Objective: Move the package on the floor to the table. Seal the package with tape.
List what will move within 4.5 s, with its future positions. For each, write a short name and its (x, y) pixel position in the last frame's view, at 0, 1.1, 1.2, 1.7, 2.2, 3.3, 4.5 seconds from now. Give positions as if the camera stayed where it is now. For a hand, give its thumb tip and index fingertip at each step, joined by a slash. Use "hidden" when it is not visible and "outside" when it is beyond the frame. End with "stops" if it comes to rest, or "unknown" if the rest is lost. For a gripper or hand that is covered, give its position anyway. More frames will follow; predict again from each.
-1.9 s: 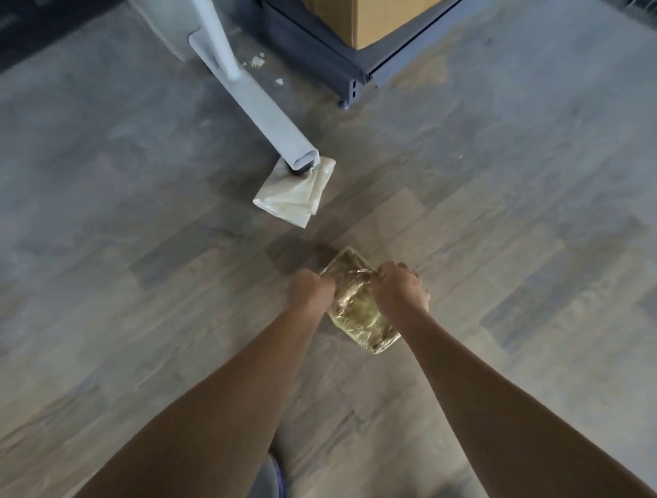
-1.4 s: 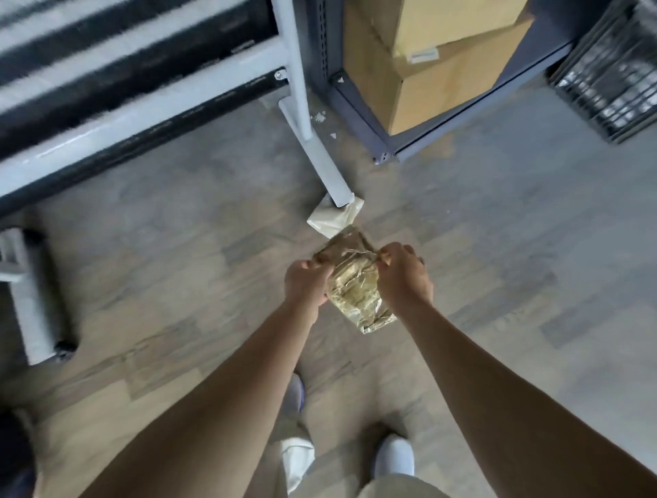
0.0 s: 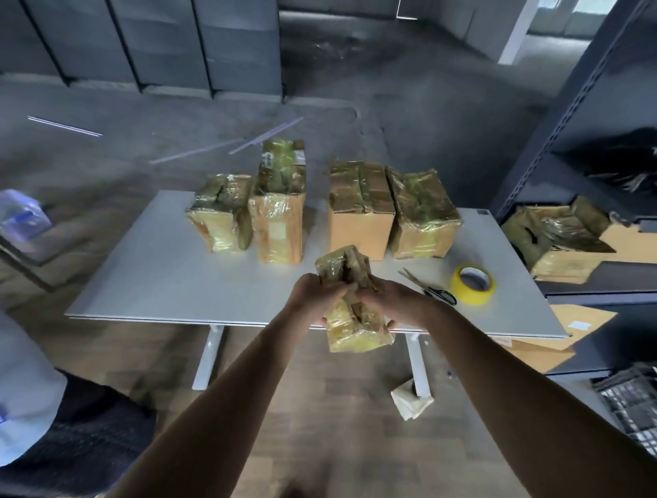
small tape-wrapped package: (352, 301) (331, 272) (331, 272) (340, 275) (352, 276) (337, 278) (337, 278)
left hand: (344, 288)/(340, 295) (318, 275)/(316, 280) (311, 270)/(305, 273) (319, 269)/(323, 248) (342, 265)/(332, 243) (456, 252)/(451, 255) (458, 268)/(452, 261)
right hand: (353, 291)/(352, 288) (343, 255)/(343, 261) (344, 256)/(340, 252) (362, 246)/(362, 244) (370, 236)/(366, 231) (472, 256)/(464, 252) (475, 275)/(480, 264)

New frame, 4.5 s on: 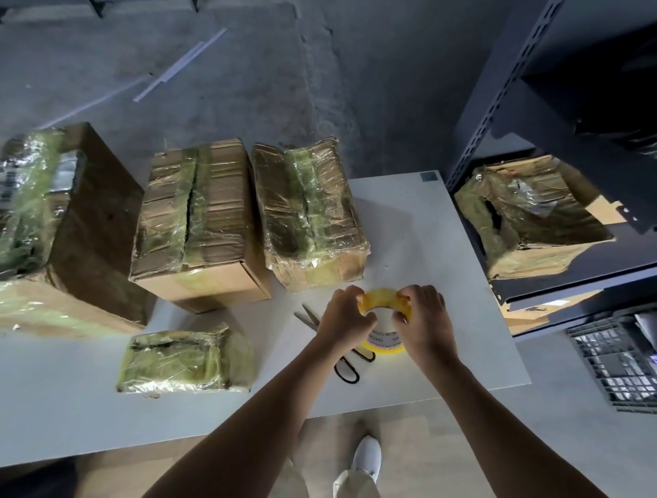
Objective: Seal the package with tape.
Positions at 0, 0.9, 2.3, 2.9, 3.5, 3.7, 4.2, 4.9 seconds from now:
small tape-wrapped package: (185, 362) (185, 362) (185, 362) (185, 362) (185, 362) (185, 362) (184, 366) (167, 370)
yellow tape roll: (384, 320) (289, 329) (139, 363) (136, 357) (133, 360) (129, 361) (133, 357) (119, 353)
left hand: (370, 312)/(365, 293) (254, 325)/(255, 330) (76, 347)/(71, 365) (82, 345)/(90, 360) (95, 356)/(100, 369) (101, 354)/(104, 366) (137, 351)/(130, 372) (113, 344)/(119, 345)
right hand: (397, 318)/(403, 300) (306, 345)/(290, 319) (137, 358)/(121, 337) (141, 340)/(120, 332) (134, 343)/(127, 337) (127, 343)/(123, 336) (129, 346)/(124, 335) (122, 350)/(92, 321)

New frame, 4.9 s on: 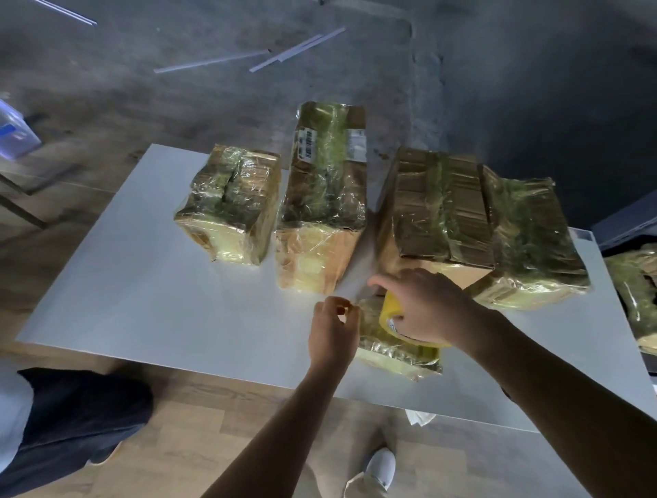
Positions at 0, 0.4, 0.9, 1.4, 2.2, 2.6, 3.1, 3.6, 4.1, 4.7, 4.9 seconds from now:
yellow tape roll: (403, 317) (414, 312) (451, 327) (455, 328) (466, 329) (461, 308) (457, 328) (474, 324) (479, 347) (462, 345) (464, 347)
left hand: (354, 303)/(351, 306) (354, 311)/(351, 302) (369, 313)/(360, 297) (389, 360)/(383, 302) (392, 364)/(391, 313) (389, 363)/(377, 300) (391, 366)/(393, 315) (390, 363)/(390, 319) (391, 363)/(392, 318) (420, 378)/(429, 312) (417, 376)/(425, 315)
right hand: (389, 314)/(368, 281) (423, 321)/(398, 285) (437, 332)/(420, 308) (442, 332)/(427, 310) (480, 336)/(448, 304) (471, 335)/(442, 296) (451, 328)/(431, 312) (471, 338)/(464, 300) (463, 347)/(446, 319) (452, 344)/(435, 314) (455, 351)/(442, 318)

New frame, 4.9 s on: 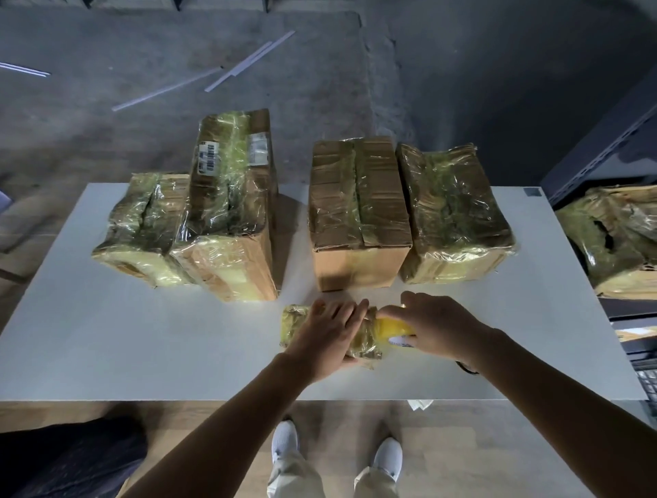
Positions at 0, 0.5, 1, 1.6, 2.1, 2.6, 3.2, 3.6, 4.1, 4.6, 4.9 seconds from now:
small tape-wrapped package: (331, 333) (329, 332) (338, 322) (325, 319) (333, 322) (322, 329) (323, 332) (308, 315) (298, 317) (313, 325) (323, 331)
yellow tape roll: (396, 329) (401, 329) (395, 298) (387, 312) (386, 310) (366, 302) (377, 306) (355, 290) (326, 301) (349, 302) (341, 307)
left hand: (359, 366)/(360, 303) (376, 358)/(365, 304) (355, 343)/(348, 286) (325, 336)/(319, 280) (311, 349)/(328, 289) (309, 341)/(325, 300) (325, 349)/(332, 304) (307, 334)/(311, 287) (281, 339)/(282, 289) (286, 354)/(296, 308) (292, 350)/(299, 305)
right hand: (388, 334)/(373, 303) (400, 332)/(384, 302) (399, 311)/(387, 273) (389, 324)/(359, 297) (385, 311)/(356, 284) (366, 300)/(338, 273) (385, 317)/(355, 283) (369, 306)/(334, 269) (333, 301)/(300, 285) (364, 319)/(325, 278) (358, 335)/(324, 299)

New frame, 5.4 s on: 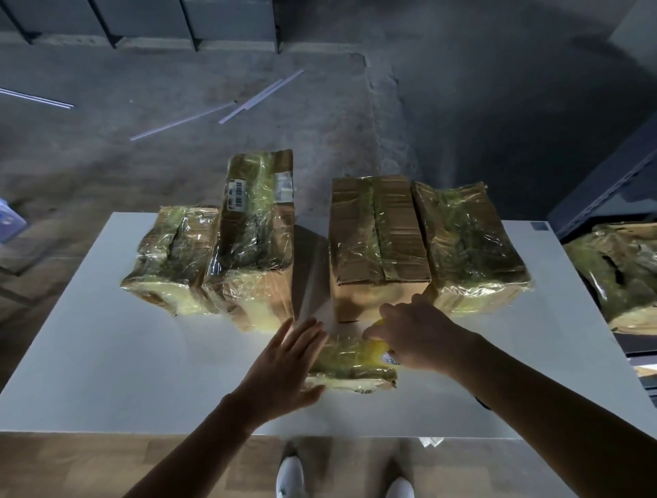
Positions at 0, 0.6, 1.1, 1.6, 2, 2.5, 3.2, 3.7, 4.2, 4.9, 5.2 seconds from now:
small tape-wrapped package: (349, 365) (345, 360) (347, 363) (345, 361) (335, 359) (355, 350) (346, 352) (331, 356) (326, 356) (331, 367) (336, 358)
yellow tape roll: (386, 345) (393, 339) (415, 348) (410, 349) (411, 354) (396, 322) (385, 316) (386, 327) (397, 340) (373, 351) (383, 343)
left hand: (324, 385)/(325, 334) (316, 392)/(321, 332) (315, 386)/(337, 340) (366, 383)/(350, 342) (383, 380)/(379, 317) (379, 368)/(364, 306) (349, 369)/(333, 302) (330, 373)/(330, 326) (325, 370)/(321, 327) (343, 387)/(350, 321) (347, 371)/(340, 315)
right hand: (384, 336)/(360, 323) (395, 343)/(364, 318) (413, 340)/(379, 326) (418, 341)/(385, 331) (413, 357)/(386, 329) (402, 331)/(387, 293) (386, 324)/(358, 291) (385, 339)/(358, 295) (399, 349)/(368, 321) (379, 352)/(349, 329) (386, 358)/(366, 311)

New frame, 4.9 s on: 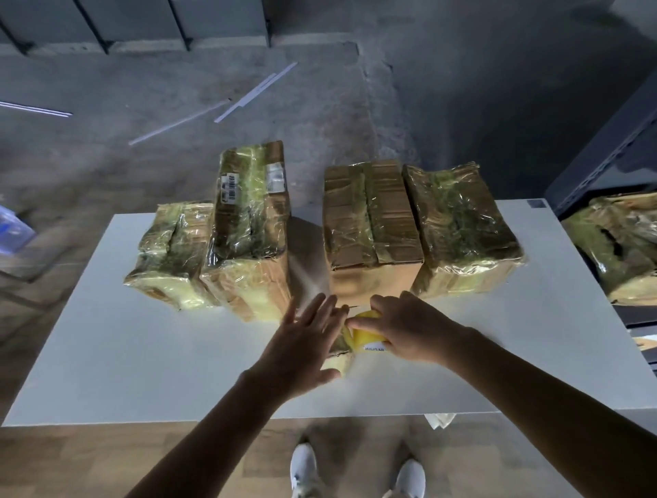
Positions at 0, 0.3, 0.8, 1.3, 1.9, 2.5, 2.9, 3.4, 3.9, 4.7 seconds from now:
small tape-wrapped package: (328, 349) (332, 339) (321, 338) (302, 342) (301, 343) (299, 340) (300, 339) (303, 340) (312, 338) (317, 339)
yellow tape roll: (369, 332) (378, 322) (389, 319) (380, 321) (354, 325) (364, 327) (378, 330) (385, 335) (399, 335) (399, 335)
left hand: (342, 367)/(345, 304) (343, 350)/(334, 298) (310, 354)/(294, 303) (284, 361)/(275, 317) (313, 375)/(307, 312) (331, 370)/(313, 320) (331, 369)/(329, 311) (326, 372)/(333, 327) (344, 384)/(353, 326) (465, 346)/(463, 337)
right hand: (375, 332)/(344, 312) (382, 337)/(358, 292) (408, 332)/(359, 307) (397, 336)/(359, 307) (362, 324)/(330, 301) (375, 341)/(352, 309) (385, 327)/(351, 309) (377, 337)/(365, 304) (414, 348)/(412, 305) (476, 349)/(478, 336)

